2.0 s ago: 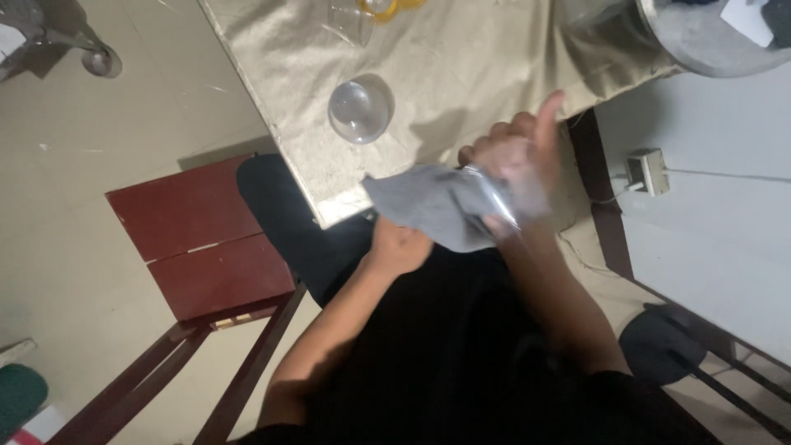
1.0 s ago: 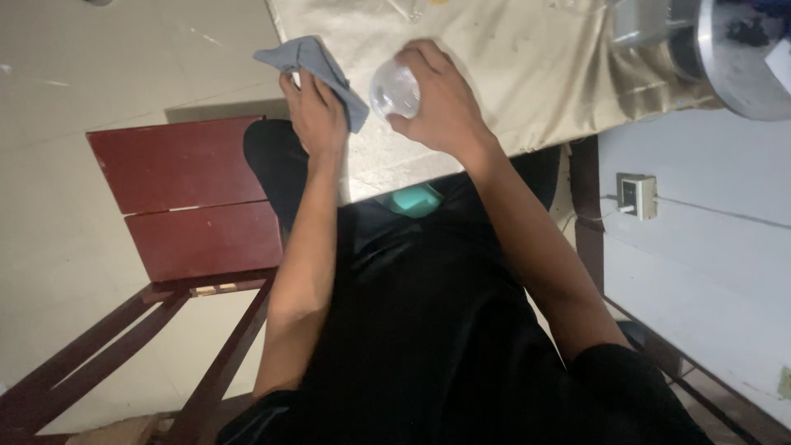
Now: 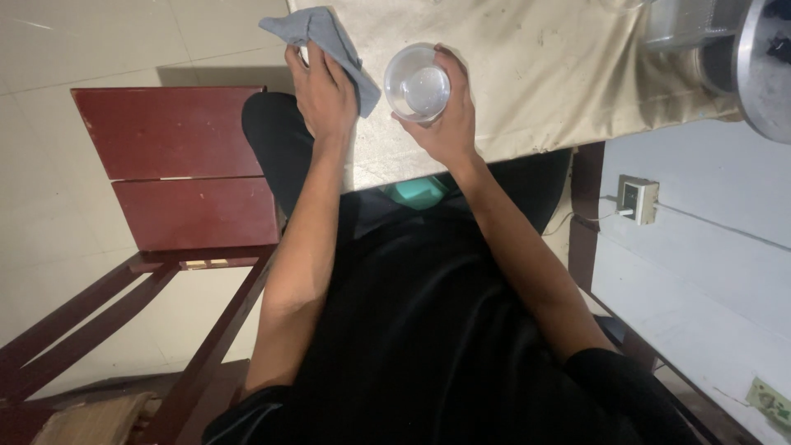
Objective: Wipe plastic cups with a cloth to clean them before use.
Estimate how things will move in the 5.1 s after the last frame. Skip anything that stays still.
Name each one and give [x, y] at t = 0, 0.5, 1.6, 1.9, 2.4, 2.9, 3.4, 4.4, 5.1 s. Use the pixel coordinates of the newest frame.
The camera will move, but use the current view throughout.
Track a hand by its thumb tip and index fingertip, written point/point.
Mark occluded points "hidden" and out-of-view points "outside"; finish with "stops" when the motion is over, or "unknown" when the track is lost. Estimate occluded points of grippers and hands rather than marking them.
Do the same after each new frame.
gray cloth: [326, 44] [328, 44] [346, 30] [346, 30] [335, 23] outside [612, 89] [632, 170] [731, 141]
clear plastic cup: [418, 84] [427, 66] stops
clear plastic cup: hidden hidden outside outside [650, 98] [709, 125] [666, 170] [767, 258] [677, 253]
left hand: [328, 56]/[319, 36] [328, 55]/[318, 33] [347, 36]/[316, 27] [308, 29]/[304, 31] [360, 20]/[322, 31] [328, 36]/[315, 50] [560, 205]/[554, 112] [565, 297]/[602, 196] [618, 271]/[625, 45]
right hand: [392, 114]/[439, 53] [389, 132]/[454, 29] outside outside [683, 87]/[687, 82] [705, 136]/[700, 124] [593, 173]/[581, 150] [686, 342]/[586, 221] [536, 328]/[551, 230]

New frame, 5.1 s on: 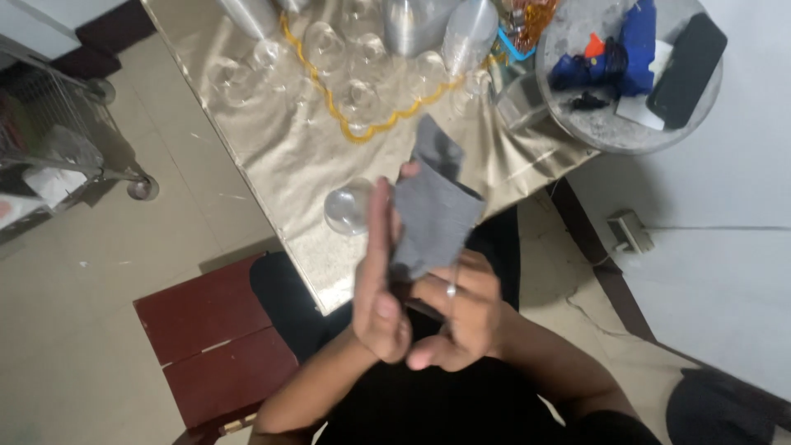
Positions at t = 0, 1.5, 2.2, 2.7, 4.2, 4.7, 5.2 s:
gray cloth: [433, 208] [404, 198] [403, 203] [413, 205] [412, 212] [413, 217] [437, 249]
clear plastic cup: [435, 274] [423, 249] [432, 243] [453, 239] [420, 276] [449, 255] [450, 290]
left hand: [387, 297]/[379, 182] [375, 263]/[386, 200] [383, 272]/[392, 207] [402, 278]/[406, 209] [388, 281]/[389, 219] [429, 321]/[427, 255] [390, 308]/[421, 256]
right hand: [420, 359]/[417, 288] [405, 304]/[397, 252] [424, 278]/[410, 240] [446, 276]/[431, 233] [410, 344]/[403, 293] [434, 287]/[414, 240] [475, 343]/[433, 279]

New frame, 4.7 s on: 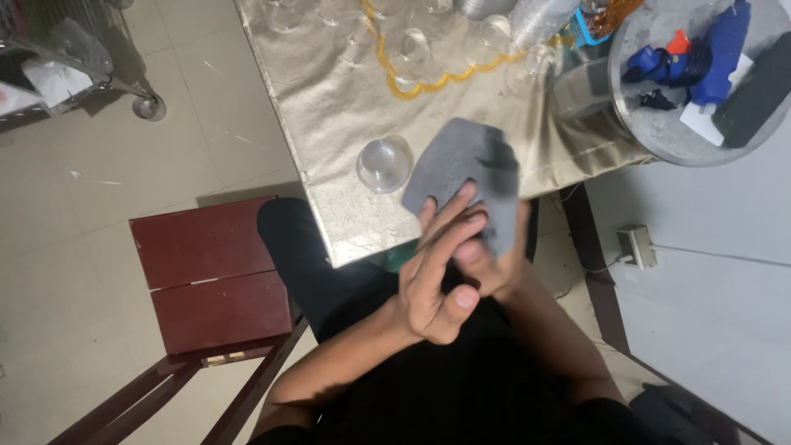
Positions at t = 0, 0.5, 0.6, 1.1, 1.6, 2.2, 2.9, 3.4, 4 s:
gray cloth: [465, 173] [488, 211] [476, 185] [449, 182] [428, 153] [431, 263] [417, 237] [422, 224] [472, 173]
clear plastic cup: [489, 222] [489, 258] [489, 251] [512, 214] [473, 206] [543, 177] [480, 212] [449, 196] [377, 151]
left hand: [466, 286]/[470, 217] [427, 266]/[466, 217] [434, 272]/[455, 200] [463, 294]/[454, 207] [431, 240]/[424, 187] [391, 263]/[410, 251] [472, 267]/[438, 185] [429, 237]/[418, 165] [384, 172]/[352, 136]
right hand: [470, 253]/[451, 201] [513, 317]/[468, 244] [528, 330]/[456, 266] [530, 270]/[491, 215] [482, 257]/[437, 222] [650, 146]/[579, 214] [480, 226]/[469, 243] [525, 197]/[501, 193] [476, 184]/[481, 178]

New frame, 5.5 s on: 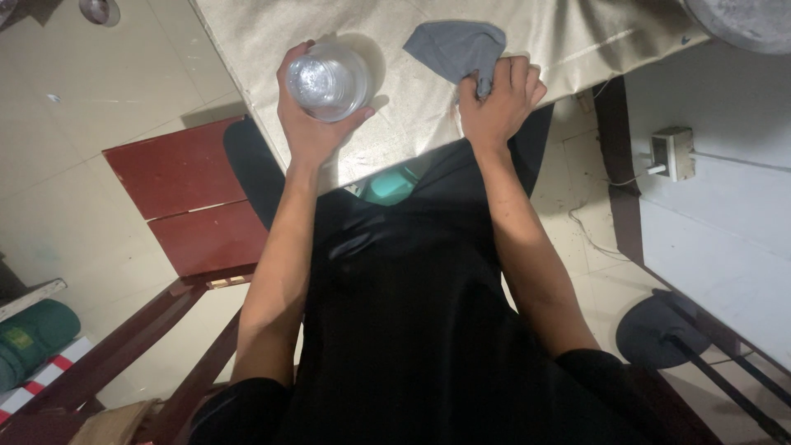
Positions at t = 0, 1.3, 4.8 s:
gray cloth: [457, 52] [456, 53] [570, 212]
left hand: [375, 113]/[304, 46] [373, 103]/[313, 45] [450, 217]/[470, 151]
right hand: [472, 77]/[488, 70] [472, 80]/[488, 72] [524, 238]/[552, 231]

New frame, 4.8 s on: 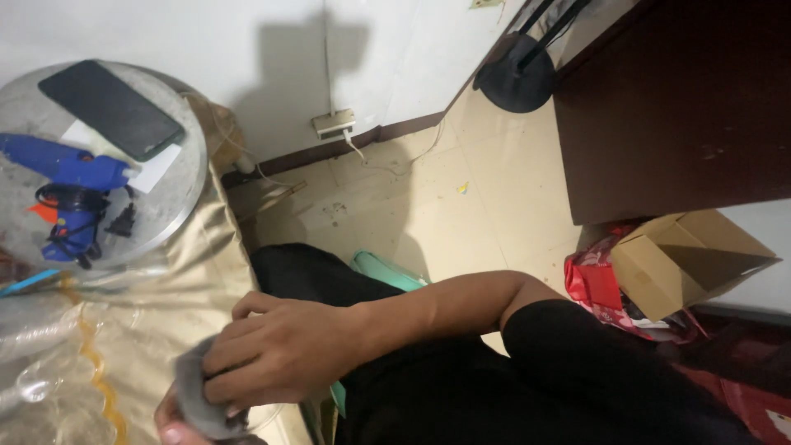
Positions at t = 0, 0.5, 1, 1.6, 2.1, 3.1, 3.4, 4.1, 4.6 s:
gray cloth: [198, 389] [278, 416] [239, 373] [254, 362] [253, 365] [239, 382] [255, 376] [264, 317] [261, 331]
clear plastic cup: [216, 414] [264, 399] [244, 374] [247, 371] [235, 380] [232, 369] [240, 372] [252, 304] [252, 324]
left hand: outside/[235, 393] [219, 395]/[232, 364] [180, 379]/[234, 335] [205, 377]/[217, 345] [196, 385]/[203, 357] [223, 364]/[209, 339] [256, 385]/[203, 352] [243, 329]/[227, 278] [225, 341]/[224, 292]
right hand: [232, 409]/[213, 400] [301, 398]/[274, 400] [319, 411]/[245, 405] [291, 380]/[255, 398] [306, 391]/[251, 399] [309, 413]/[243, 385] [306, 422]/[252, 389] [281, 346]/[271, 324] [285, 370]/[265, 348]

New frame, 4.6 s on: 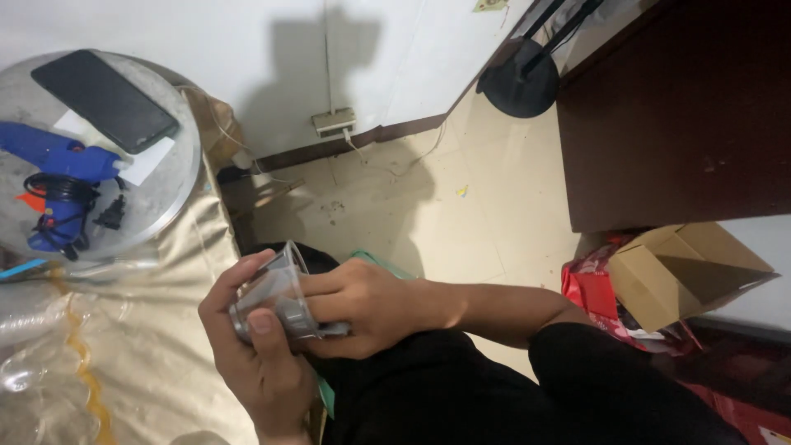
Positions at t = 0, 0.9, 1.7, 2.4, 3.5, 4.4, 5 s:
gray cloth: [282, 307] [253, 328] hidden hidden [312, 408] [345, 269] [342, 268]
clear plastic cup: [277, 297] [247, 289] hidden hidden [272, 421] outside [293, 411]
left hand: [254, 311]/[245, 266] [227, 328]/[165, 303] outside outside outside/[234, 426] outside [287, 397]/[279, 405]
right hand: [307, 345]/[287, 323] [292, 344]/[258, 322] [269, 418]/[253, 419] [263, 392]/[245, 384] [329, 384]/[299, 414] [351, 254]/[327, 266] [353, 253]/[327, 268]

